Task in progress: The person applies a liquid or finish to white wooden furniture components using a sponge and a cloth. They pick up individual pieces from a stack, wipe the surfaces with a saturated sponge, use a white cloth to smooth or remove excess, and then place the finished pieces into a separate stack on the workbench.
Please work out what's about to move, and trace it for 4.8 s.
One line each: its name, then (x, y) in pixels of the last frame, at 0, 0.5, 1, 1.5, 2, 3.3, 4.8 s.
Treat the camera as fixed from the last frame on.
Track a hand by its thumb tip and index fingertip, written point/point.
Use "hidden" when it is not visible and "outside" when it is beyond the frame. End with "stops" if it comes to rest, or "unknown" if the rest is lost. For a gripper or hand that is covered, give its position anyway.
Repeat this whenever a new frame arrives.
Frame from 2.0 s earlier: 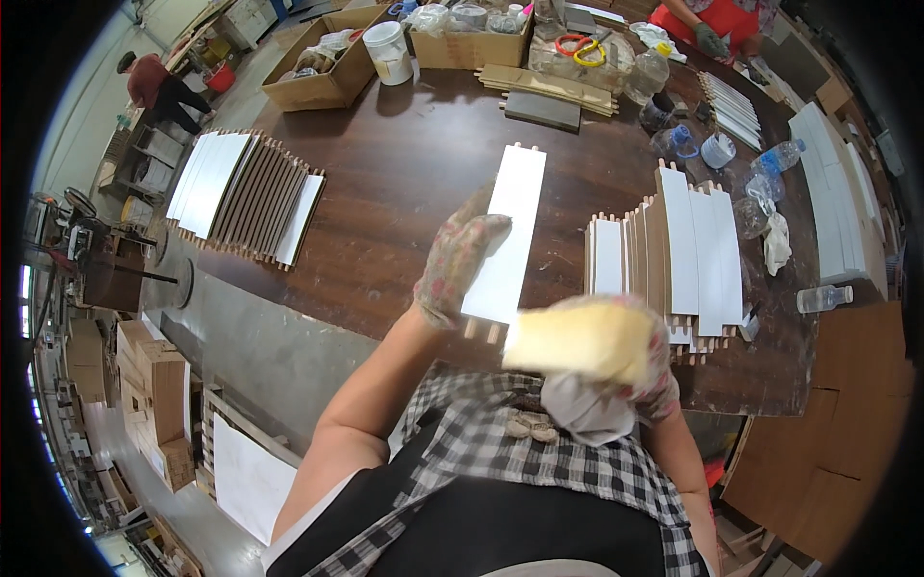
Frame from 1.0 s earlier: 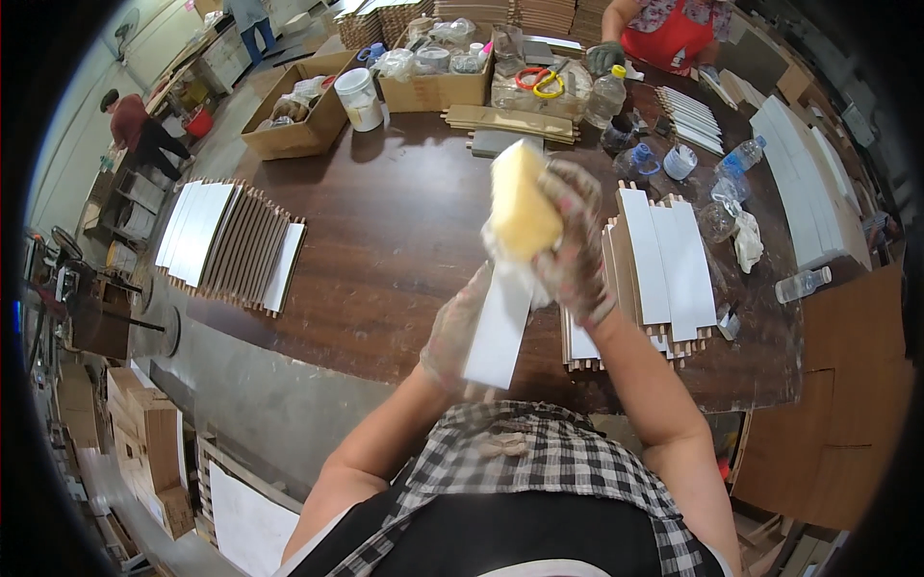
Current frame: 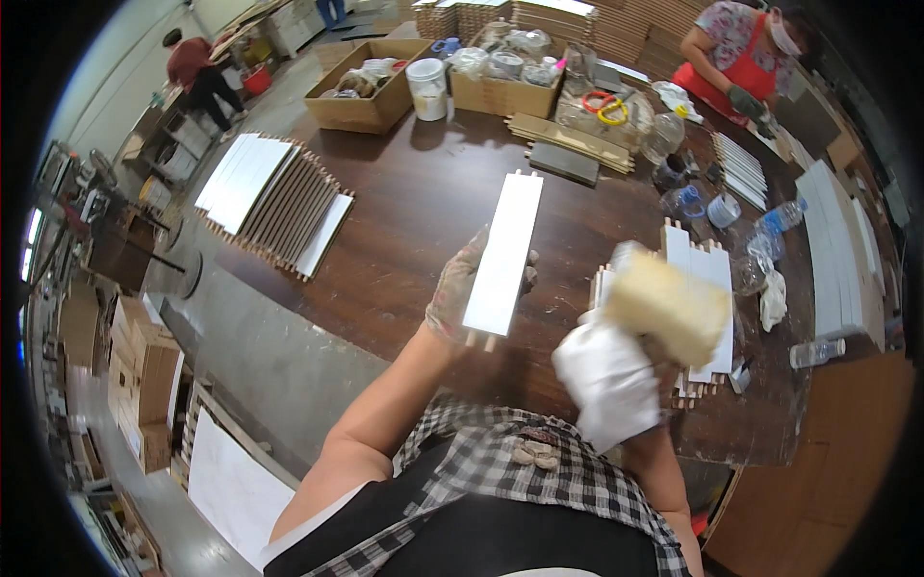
yellow sponge: (667, 306) (646, 311) (663, 328) (770, 385) (773, 404) (761, 394) (674, 313)
white cloth: (606, 381) (606, 378) (616, 392) (707, 431) (720, 438) (709, 434) (634, 371)
white slat with dowels: (504, 255) (369, 235) (331, 230) (337, 235) stops
white slat with dowels: (676, 248) (676, 248) (676, 248) (676, 248) (710, 300) (698, 282) (632, 309)
left hand: (488, 232)/(522, 232) (391, 248)/(358, 216) (336, 233)/(328, 211) (597, 296)/(591, 263) (678, 307)/(636, 246) (660, 284)/(640, 248) (591, 304)/(596, 272)
right hand: (625, 362)/(615, 312) (631, 338)/(624, 320) (650, 351)/(652, 332) (745, 408)/(751, 388) (746, 417)/(753, 399) (749, 418)/(760, 399) (655, 341)/(696, 300)

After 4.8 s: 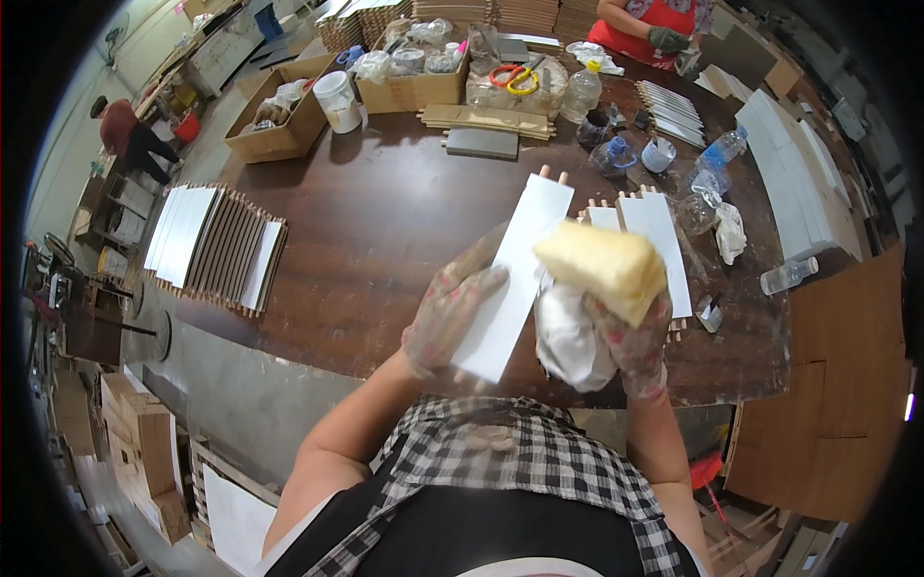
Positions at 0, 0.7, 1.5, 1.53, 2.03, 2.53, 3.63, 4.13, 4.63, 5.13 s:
yellow sponge: (602, 268) (648, 253) (553, 182) (539, 199) (651, 265) (653, 279) (591, 226) (597, 306) (657, 221) (557, 165)
white cloth: (572, 338) (608, 334) (508, 235) (499, 248) (606, 344) (623, 372) (564, 306) (579, 381) (618, 313) (522, 227)
white slat with dowels: (513, 277) (484, 236) (496, 302) (492, 299) (455, 262) (493, 334) (478, 289) (477, 244) (466, 250) (490, 301)
left hand: (506, 279)/(512, 246) (478, 242)/(486, 211) (466, 263)/(505, 255) (464, 259)/(503, 252) (478, 266)/(478, 244) (494, 320)/(480, 248) (484, 266)/(482, 222) (475, 222)/(469, 183) (455, 219)/(473, 197) (483, 264)/(511, 243)
right hand: (588, 302)/(624, 250) (628, 299)/(637, 263) (538, 218)/(582, 160) (522, 237)/(566, 175) (627, 294)/(619, 281) (609, 333)/(584, 314) (578, 257)/(610, 217) (586, 347)/(600, 288) (648, 282)/(647, 246) (541, 197)/(588, 143)

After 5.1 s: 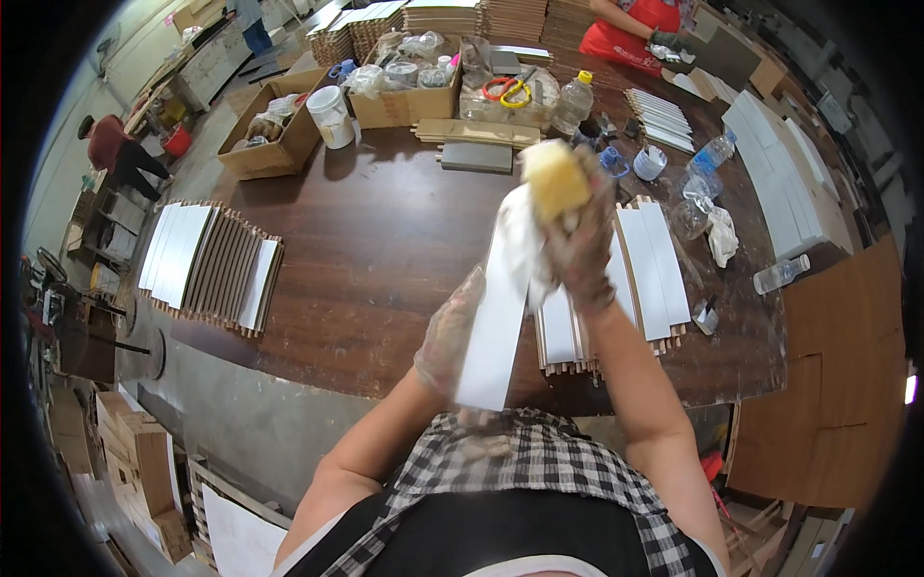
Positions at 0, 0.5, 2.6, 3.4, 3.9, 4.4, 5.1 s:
yellow sponge: (556, 180) (494, 308) (597, 255) (571, 314) (581, 312) (565, 303) (544, 149)
white cloth: (524, 242) (471, 350) (600, 338) (564, 389) (569, 385) (558, 378) (512, 222)
white slat with dowels: (498, 317) (480, 247) (382, 271) (436, 272) (441, 265) (443, 266) (506, 312)
left hand: (487, 281)/(513, 258) (464, 243)/(492, 242) (348, 264)/(386, 210) (418, 221)/(470, 214) (418, 217)/(466, 202) (420, 217)/(469, 205) (479, 248)/(524, 249)
right hand: (541, 212)/(586, 158) (491, 347)/(519, 281) (561, 313)/(554, 299) (556, 345)/(566, 308) (575, 343)/(580, 297) (561, 340)/(574, 286) (539, 180)/(563, 120)

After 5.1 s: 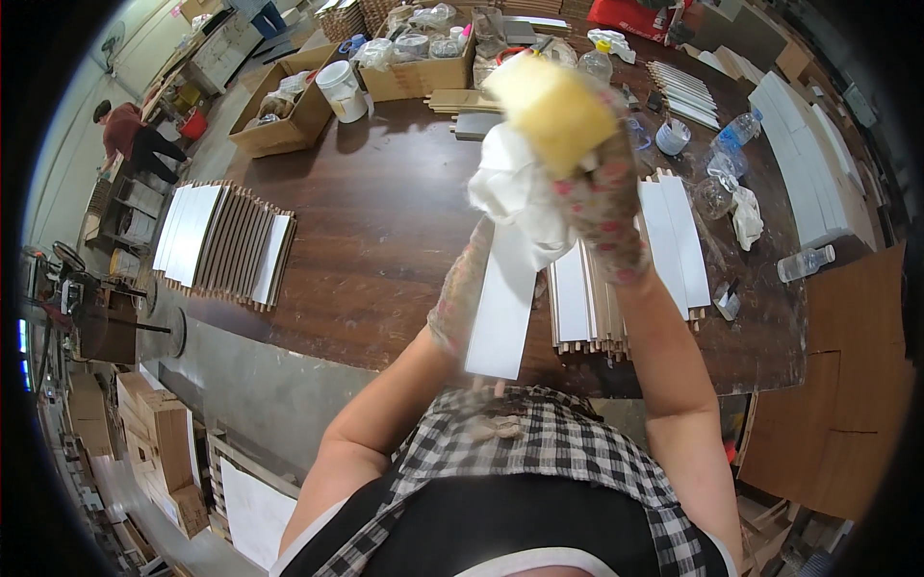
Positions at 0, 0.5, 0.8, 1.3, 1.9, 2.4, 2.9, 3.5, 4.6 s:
yellow sponge: (552, 113) (641, 248) (647, 248) (590, 229) (679, 249) (778, 319) (773, 313) (688, 240) (601, 293)
white cloth: (517, 192) (599, 350) (615, 337) (562, 317) (631, 326) (722, 373) (721, 367) (644, 332) (579, 380)
white slat with dowels: (505, 288) (432, 212) (392, 232) (295, 225) (284, 242) (293, 256) (293, 256) hidden hidden
white slat with dowels: hidden hidden hidden hidden hidden (626, 266) (567, 260) (526, 343) (487, 248)
left hand: (486, 219)/(536, 222) (433, 171)/(482, 167) (398, 193)/(446, 183) (321, 229)/(304, 205) (295, 239)/(294, 214) (637, 278)/(595, 193) (581, 266)/(571, 244) (548, 327)/(584, 295) (476, 217)/(509, 203)
right hand: (546, 147)/(572, 82) (581, 364)/(586, 268) (625, 297)/(634, 253) (594, 256)/(597, 224) (675, 275)/(684, 252) (777, 340)/(776, 320) (767, 336)/(768, 318) (684, 273)/(674, 249) (593, 326)/(614, 279)

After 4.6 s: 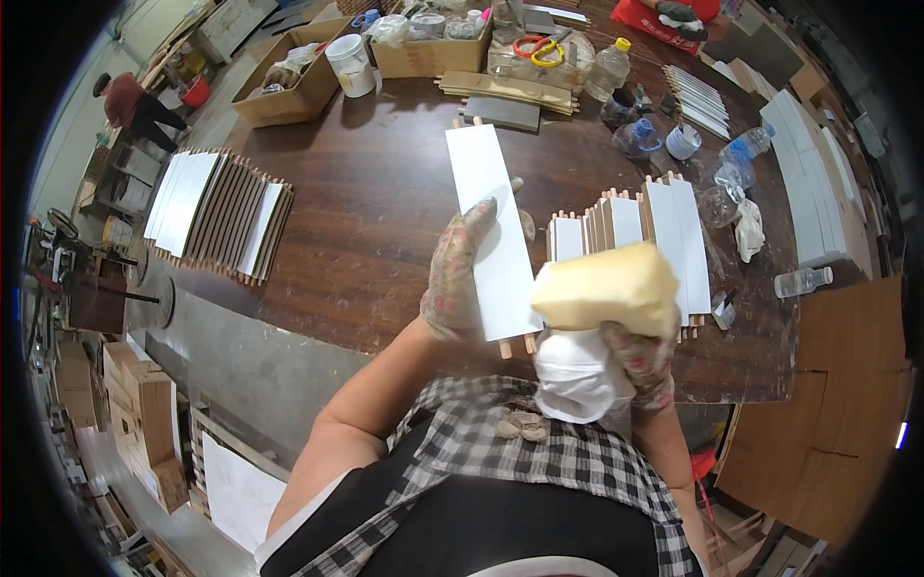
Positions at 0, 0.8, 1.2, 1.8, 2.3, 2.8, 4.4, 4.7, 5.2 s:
yellow sponge: (606, 290) (623, 290) (604, 291) (632, 261) (581, 160) (719, 253) (671, 209) (652, 255) (654, 211)
white cloth: (577, 376) (593, 371) (580, 361) (600, 336) (530, 198) (641, 319) (615, 294) (605, 336) (609, 312)
white slat with dowels: (494, 234) (509, 234) (505, 237) (505, 238) (538, 281) (506, 201) (513, 250) (502, 256) (504, 301)
left hand: (487, 200)/(520, 190) (476, 188)/(529, 195) (488, 200)/(515, 199) (468, 197)/(516, 194) (525, 226)/(560, 208) (477, 156)/(529, 176) (499, 233)/(527, 210) (490, 214)/(537, 214) (541, 301)/(558, 239)
right hand: (596, 322)/(620, 277) (614, 314)/(628, 278) (586, 330)/(615, 283) (644, 303)/(651, 259) (564, 203)/(608, 133) (651, 340)/(681, 260) (655, 238)/(683, 207) (641, 275)/(672, 245) (649, 257)/(653, 219)

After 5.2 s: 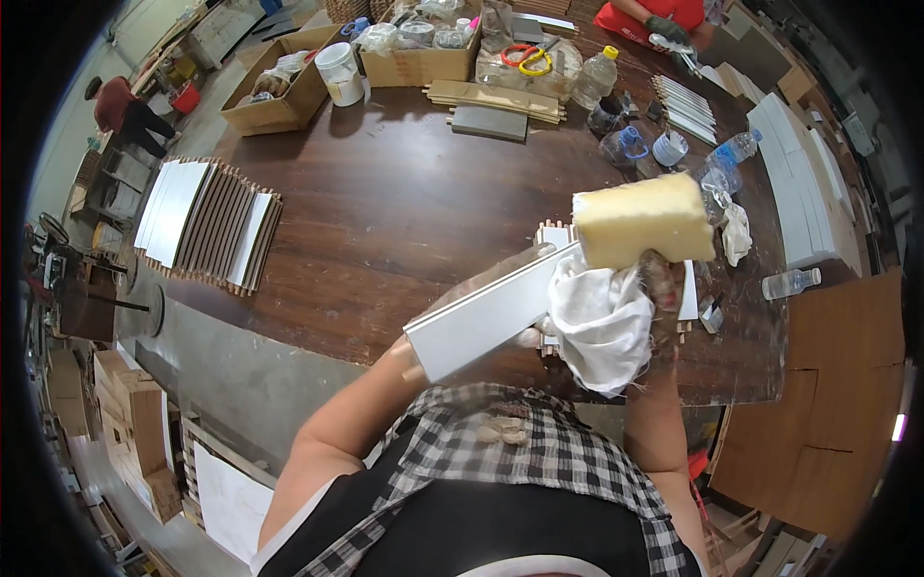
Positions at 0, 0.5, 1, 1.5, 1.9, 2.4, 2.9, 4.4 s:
yellow sponge: (642, 222) (641, 248) (570, 327) (541, 262) (553, 210) (589, 191) (555, 257) (630, 256)
white cloth: (598, 322) (589, 346) (556, 395) (531, 350) (537, 304) (555, 281) (537, 344) (579, 348)
white slat with dowels: (494, 313) (457, 247) (462, 264) (435, 263) (459, 278) (454, 293) (458, 254) (488, 255)
left hand: (531, 313)/(547, 251) (456, 276)/(483, 239) (449, 222)/(437, 174) (422, 225)/(412, 173) (455, 247)/(446, 189) (464, 247)/(460, 192) (458, 216)/(458, 167) (492, 276)/(446, 172)
right hand: (637, 268)/(642, 230) (618, 297)/(613, 268) (553, 361)/(577, 291) (547, 291)/(551, 240) (567, 237)/(571, 200) (573, 218)/(603, 184) (582, 297)/(554, 260) (585, 308)/(580, 259)

